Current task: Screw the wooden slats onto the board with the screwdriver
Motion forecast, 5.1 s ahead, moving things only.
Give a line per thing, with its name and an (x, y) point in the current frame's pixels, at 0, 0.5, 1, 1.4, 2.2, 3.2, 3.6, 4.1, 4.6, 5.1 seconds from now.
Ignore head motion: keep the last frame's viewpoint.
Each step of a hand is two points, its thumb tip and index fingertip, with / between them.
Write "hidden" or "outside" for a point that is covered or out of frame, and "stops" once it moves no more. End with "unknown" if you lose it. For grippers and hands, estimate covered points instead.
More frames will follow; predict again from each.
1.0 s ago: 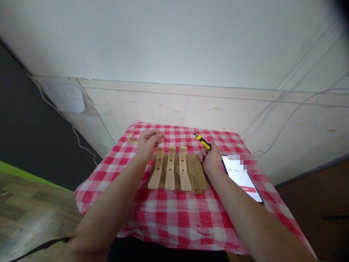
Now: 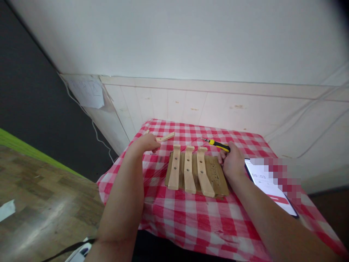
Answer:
yellow and black screwdriver: (218, 145) (215, 145) (211, 138) (223, 140) (218, 146) (221, 142) (218, 144) (212, 152) (211, 154) (212, 156)
curved wooden slat: (160, 139) (159, 138) (170, 118) (205, 137) (214, 162) (216, 157) (220, 161) (213, 166) stops
left hand: (158, 146)/(156, 152) (172, 142)/(172, 138) (174, 130)/(182, 127) (189, 142)/(187, 139) (203, 145)/(199, 128) (207, 156)/(215, 149) (208, 160)/(218, 156) (205, 162)/(214, 163) (201, 162)/(211, 164) (199, 161)/(212, 163)
right hand: (227, 142)/(227, 155) (226, 144)/(222, 157) (219, 142)/(216, 145) (219, 146)/(222, 140) (208, 165)/(207, 157) (211, 151)/(212, 150) (210, 150)/(214, 152) (207, 156)/(210, 159) (209, 160)/(209, 160) (209, 162)/(212, 164)

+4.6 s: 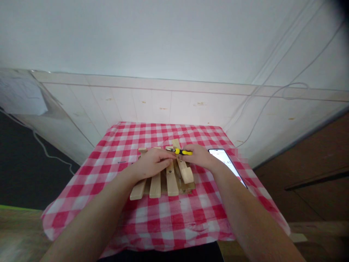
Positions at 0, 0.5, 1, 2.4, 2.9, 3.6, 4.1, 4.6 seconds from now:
yellow and black screwdriver: (181, 151) (182, 153) (189, 144) (191, 139) (185, 146) (185, 147) (185, 147) (187, 140)
curved wooden slat: (182, 164) (183, 164) (186, 162) (183, 166) (187, 173) stops
left hand: (170, 162)/(181, 162) (169, 161)/(181, 161) (167, 162)/(176, 166) (178, 179)/(184, 180) (166, 160)/(176, 161) (174, 167)/(184, 167) (173, 167)/(183, 168) (170, 159)/(179, 161)
right hand: (180, 159)/(180, 158) (179, 161)/(183, 161) (183, 151)/(188, 153) (184, 152)/(184, 147) (178, 152)/(179, 150) (176, 152)/(177, 151) (177, 152)/(178, 151) (183, 148)/(181, 150)

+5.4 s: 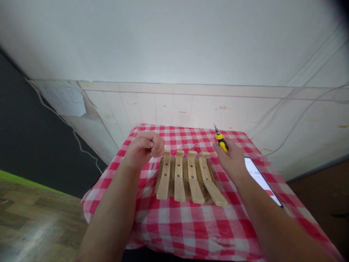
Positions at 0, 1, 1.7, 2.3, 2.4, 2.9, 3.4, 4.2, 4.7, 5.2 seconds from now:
yellow and black screwdriver: (221, 141) (204, 154) (203, 152) (219, 146) (221, 146) (235, 150) (216, 153) (214, 158) (213, 159) (217, 163)
curved wooden slat: (208, 179) (208, 179) (208, 179) (208, 179) (208, 179) (208, 179) (206, 173) (208, 173) stops
left hand: (154, 144)/(152, 153) (151, 168)/(148, 169) (165, 156)/(155, 165) (195, 166)/(200, 165) (197, 166)/(204, 163) (201, 171)/(199, 173) (205, 164)/(200, 169) (203, 162)/(198, 167) (202, 162)/(199, 167) (192, 162)/(195, 166)
right hand: (214, 143)/(218, 147) (206, 161)/(206, 152) (205, 157)/(203, 149) (225, 144)/(225, 140) (228, 140)/(226, 138) (231, 134)/(230, 143) (214, 142)/(216, 150) (211, 144)/(214, 151) (208, 146)/(210, 152) (205, 154)/(212, 158)

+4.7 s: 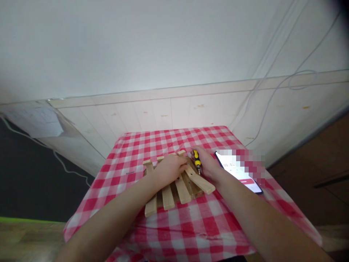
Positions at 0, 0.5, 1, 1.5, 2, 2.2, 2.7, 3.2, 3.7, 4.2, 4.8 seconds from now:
yellow and black screwdriver: (197, 160) (201, 164) (202, 164) (202, 166) (201, 166) (201, 167) (202, 167) (203, 167) (202, 167) (208, 151) (198, 147)
left hand: (186, 166)/(185, 170) (176, 168)/(181, 171) (177, 168)/(186, 167) (176, 168)/(186, 169) (182, 170)/(184, 172) (182, 170)/(185, 171) (184, 168)/(188, 168) (189, 176)/(194, 174) (190, 178)/(192, 175) stops
right hand: (191, 148)/(194, 154) (188, 157)/(195, 160) (187, 161)/(192, 164) (186, 163)/(189, 168) (187, 164)/(189, 169) (186, 164)/(190, 169) (186, 165)/(191, 169) (185, 163)/(192, 167) (186, 164)/(191, 166) (207, 144)/(208, 139) (194, 146)/(196, 133)

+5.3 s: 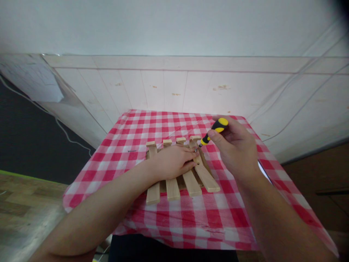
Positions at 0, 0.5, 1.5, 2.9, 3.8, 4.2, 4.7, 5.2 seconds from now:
yellow and black screwdriver: (213, 132) (210, 133) (207, 136) (197, 135) (204, 136) (206, 132) (203, 134) (206, 135)
right hand: (207, 132)/(210, 119) (206, 135)/(210, 115) (210, 133)/(216, 136) (191, 124)/(191, 124) (201, 131)/(210, 133) (212, 126)/(199, 122) (204, 129)/(193, 120) (209, 134)/(202, 135)

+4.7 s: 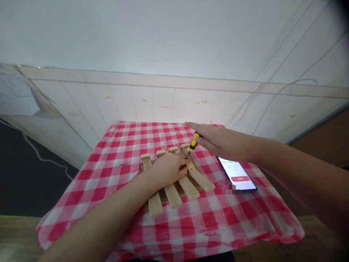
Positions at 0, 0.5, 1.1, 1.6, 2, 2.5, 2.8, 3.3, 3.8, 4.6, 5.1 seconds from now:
yellow and black screwdriver: (194, 143) (196, 144) (197, 142) (197, 143) (194, 143) (195, 144) (200, 149) (195, 143) (195, 142) (198, 140) (191, 141)
right hand: (194, 138)/(184, 131) (199, 143)/(193, 144) (196, 139)/(196, 141) (195, 142)/(192, 140) (194, 131)/(188, 129) (195, 135)/(191, 128) (197, 139)/(209, 149) (192, 137)/(192, 136) (198, 133)/(189, 127) (203, 139)/(199, 124) (199, 143)/(195, 128)

